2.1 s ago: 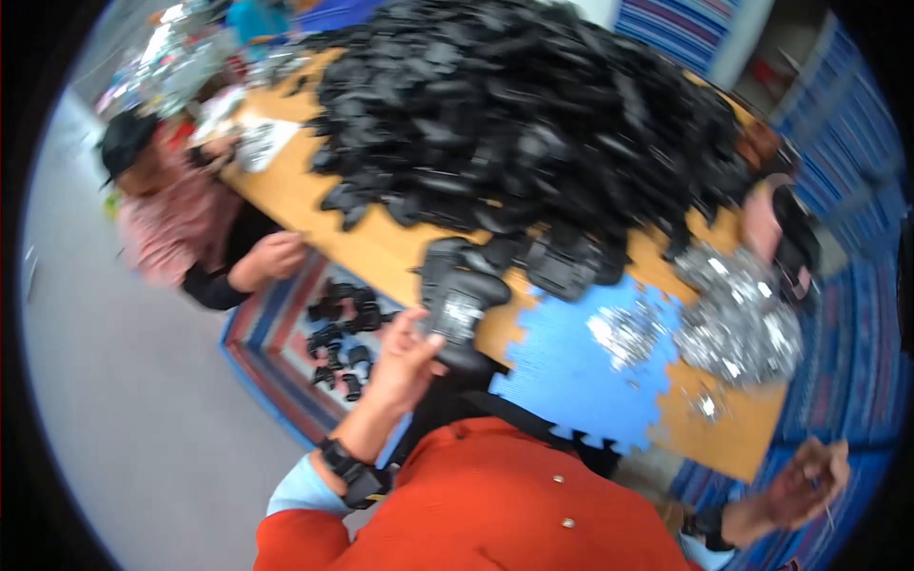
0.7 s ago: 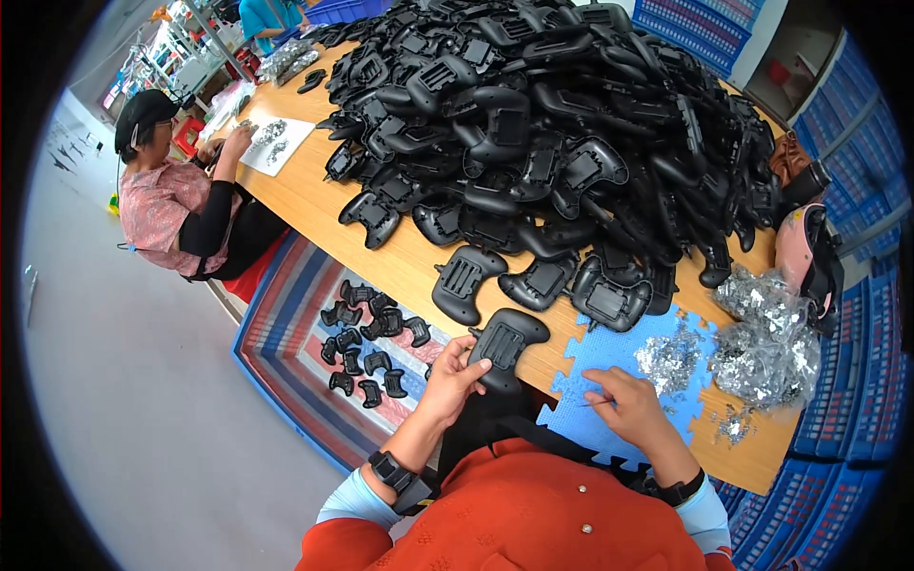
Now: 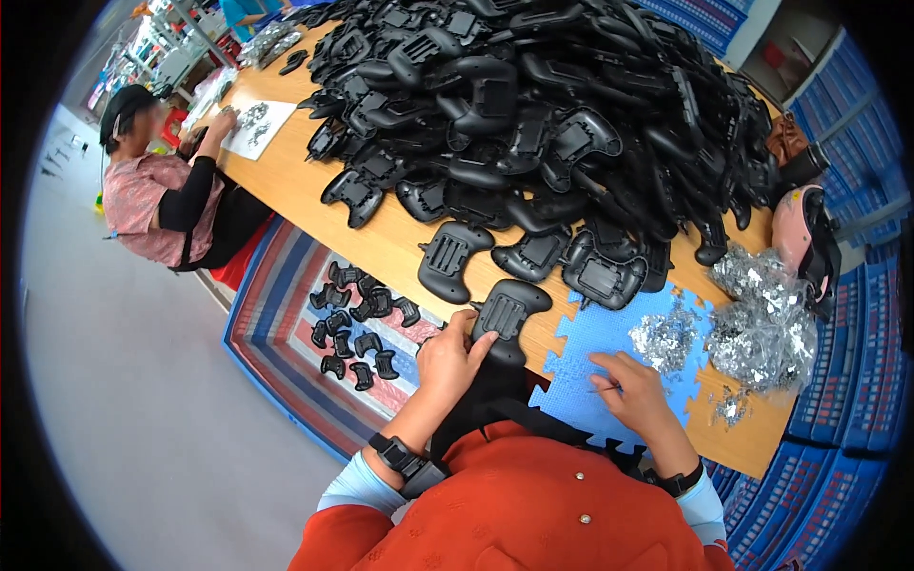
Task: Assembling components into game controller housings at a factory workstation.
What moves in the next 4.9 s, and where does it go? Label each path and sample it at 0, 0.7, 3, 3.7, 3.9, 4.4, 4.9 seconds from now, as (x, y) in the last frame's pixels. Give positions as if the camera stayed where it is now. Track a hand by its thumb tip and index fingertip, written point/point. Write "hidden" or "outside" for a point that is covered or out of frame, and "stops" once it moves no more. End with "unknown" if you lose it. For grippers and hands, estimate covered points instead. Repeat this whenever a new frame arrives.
thin metal rod tool: (603, 390) (664, 385) (677, 393) (675, 398) (675, 396) (633, 366) (562, 333)
left hand: (496, 335)/(473, 315) (430, 307)/(414, 295) (373, 302)/(370, 288) (473, 335)/(474, 325) (465, 337)/(466, 328) (464, 275)/(430, 249) (478, 341)/(462, 339)
right hand: (594, 382)/(595, 362) (653, 383)/(653, 366) (685, 397)/(686, 383) (680, 414)/(683, 402) (677, 404)/(680, 392) (618, 362)/(619, 345) (572, 333)/(569, 316)

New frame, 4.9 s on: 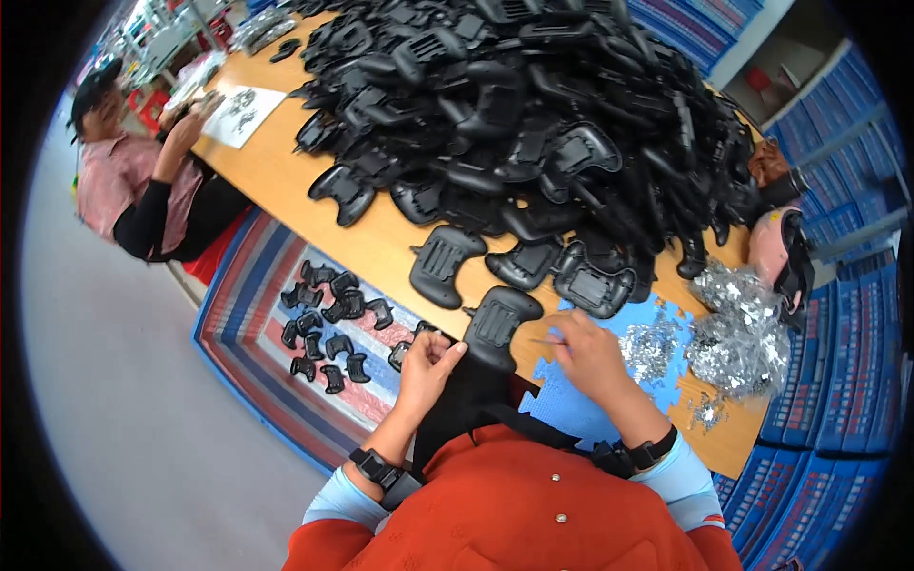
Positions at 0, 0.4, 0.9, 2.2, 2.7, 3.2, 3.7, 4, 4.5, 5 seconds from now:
thin metal rod tool: (544, 340) (614, 396) (727, 394) hidden hidden hidden hidden hidden hidden hidden
left hand: (458, 349)/(441, 347) (436, 338)/(430, 348) (424, 327)/(417, 347) (404, 324)/(401, 318) (407, 327)/(407, 324) (405, 332)/(405, 324) (407, 327)/(404, 322) (420, 330)/(411, 317) (424, 334)/(402, 310) (408, 321)/(407, 338)
right hand: (554, 339)/(551, 323) (622, 388)/(627, 376) (732, 400)/(736, 393) (754, 382)/(761, 384) (757, 356)/(760, 353) (759, 368)/(762, 367) (756, 382)/(759, 375) (752, 375)/(755, 372) (749, 377)/(752, 373) (749, 377)/(751, 379)

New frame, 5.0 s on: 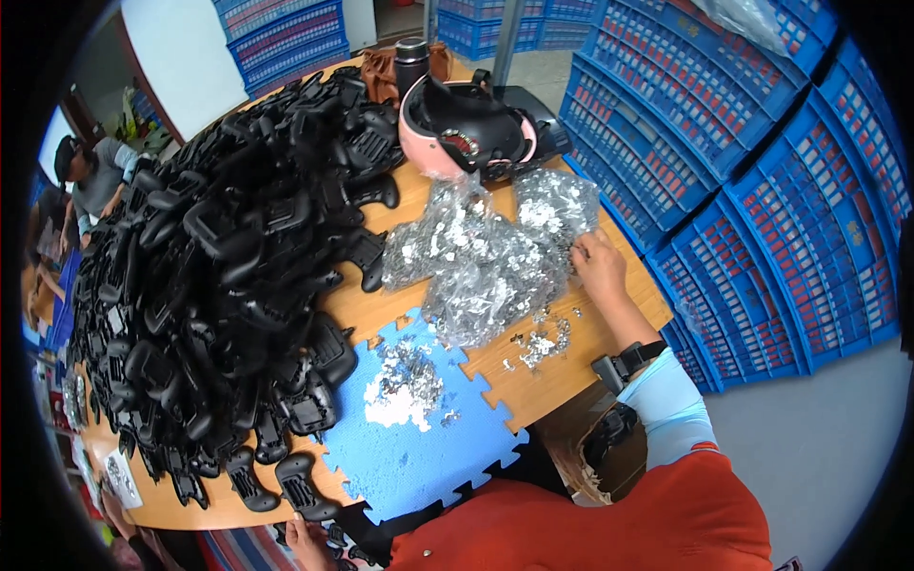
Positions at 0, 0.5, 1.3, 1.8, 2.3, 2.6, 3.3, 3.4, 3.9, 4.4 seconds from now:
thin metal rod tool: hidden hidden hidden (437, 335) (441, 329) (454, 316) (438, 322) (438, 322) (418, 337) (433, 342)
right hand: (574, 250)/(577, 249) (540, 284)/(541, 277) (473, 332)/(466, 322) (459, 321)/(463, 322) (461, 318)/(464, 314) (457, 318)/(456, 312) (462, 314)/(460, 310) (460, 313)/(458, 309) (431, 332)/(429, 326) (435, 340)/(434, 334)

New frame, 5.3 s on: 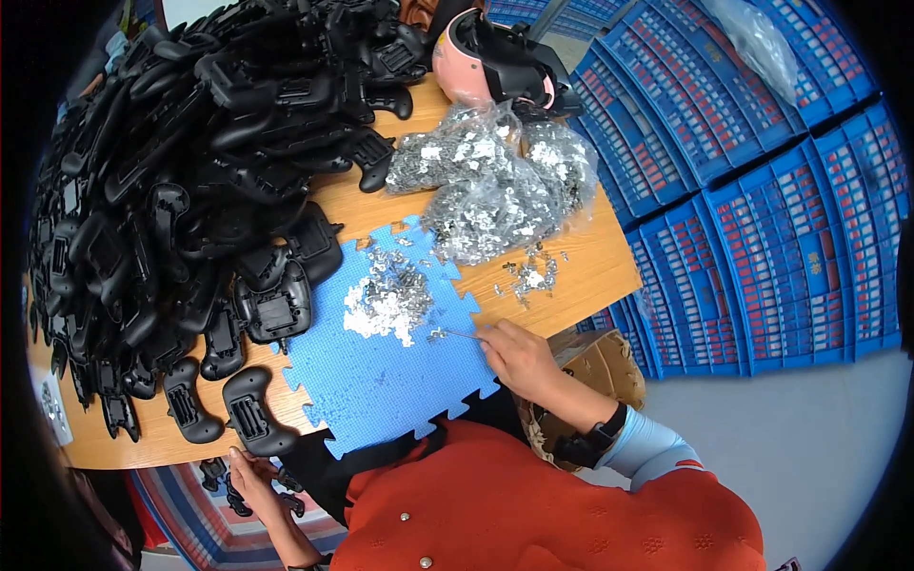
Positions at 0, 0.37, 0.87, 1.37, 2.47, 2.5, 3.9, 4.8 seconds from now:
thin metal rod tool: (463, 335) (570, 266) (534, 278) (495, 290) (466, 282) (466, 282) (412, 268) (504, 306)
left hand: (228, 449)/(251, 459) (210, 476)/(229, 476) (253, 452)/(257, 453) (272, 453)/(269, 451) (257, 454)/(252, 449) stops
right hand: (487, 345)/(480, 335) (571, 276)/(568, 269) (535, 291)/(537, 281) (504, 295)/(508, 290) (475, 286)/(476, 278) (473, 285)/(474, 278) (430, 261)/(427, 260) (504, 311)/(509, 308)

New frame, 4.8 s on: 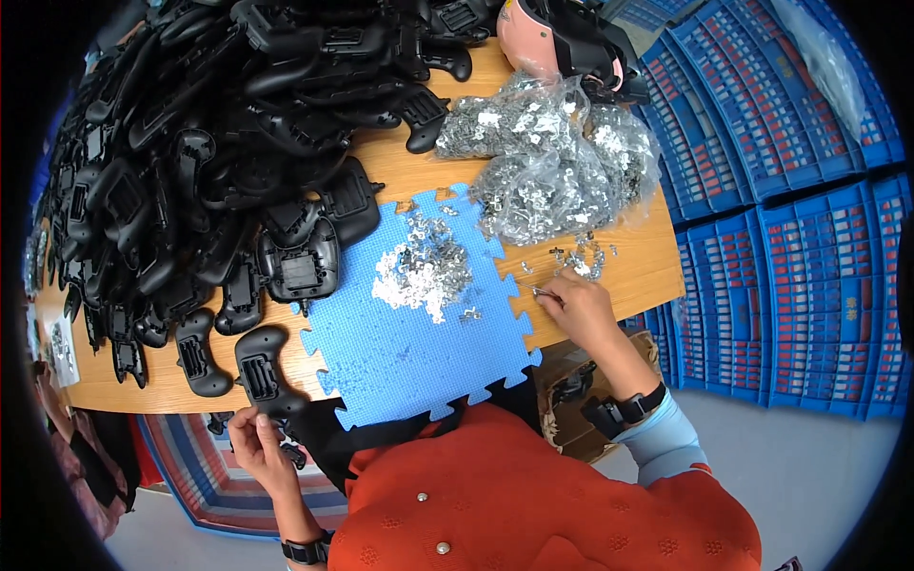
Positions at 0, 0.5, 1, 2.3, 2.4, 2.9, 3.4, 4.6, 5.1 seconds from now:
thin metal rod tool: (544, 293) (535, 299) (519, 265) (593, 252) (602, 252) (635, 249) hidden (649, 267) (552, 309)
left hand: (259, 416)/(255, 410) (259, 418)/(256, 412) (257, 420)/(254, 415) (248, 420)/(246, 414) (242, 416)/(243, 413) (212, 423)/(212, 415) (343, 398)/(338, 390) (337, 451)/(327, 434) (437, 397)/(429, 384)
right hand: (542, 298)/(549, 296) (542, 298)/(543, 292) (536, 275)/(536, 269) (595, 256)/(598, 253) (635, 263)/(633, 257) (641, 266)/(643, 255) (627, 288)/(625, 278) (649, 288)/(646, 277) (559, 314)/(557, 300)

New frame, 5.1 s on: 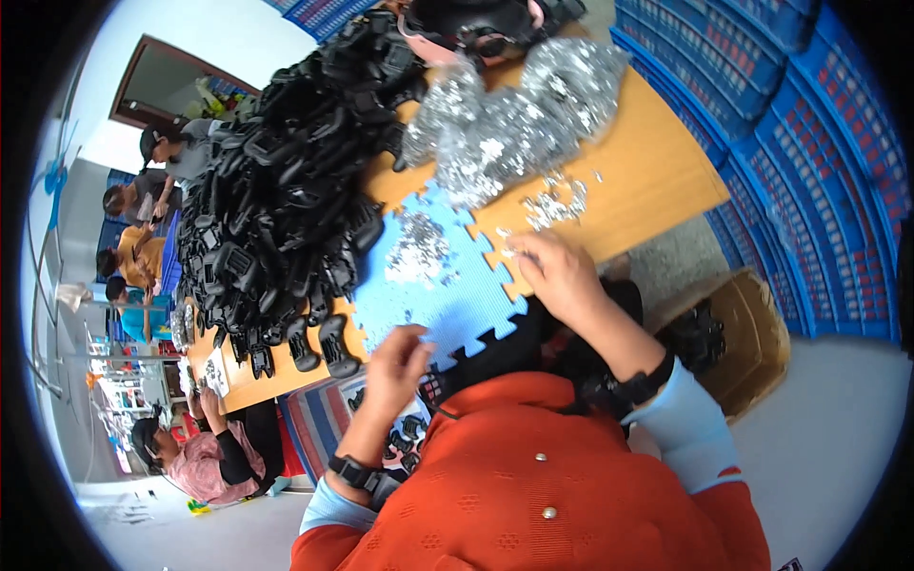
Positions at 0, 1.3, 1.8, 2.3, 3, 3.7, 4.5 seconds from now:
thin metal rod tool: (501, 253) hidden hidden (439, 218) stops
handful of small metal contacts: (554, 203) (554, 203) (556, 206) (557, 209) (563, 213) (584, 213) (461, 211)
left hand: (430, 347)/(423, 336) (461, 300)/(454, 276) (543, 261)/(528, 210) (558, 246)/(543, 199) (568, 245)/(552, 216) (595, 234)/(574, 211) (484, 239)/(468, 216)
right hand: (518, 257)/(513, 243) (518, 233)/(509, 206) (580, 236)/(604, 166) (575, 249)/(569, 179) (580, 238)/(559, 200) (609, 232)/(586, 210) (489, 219)/(458, 205)

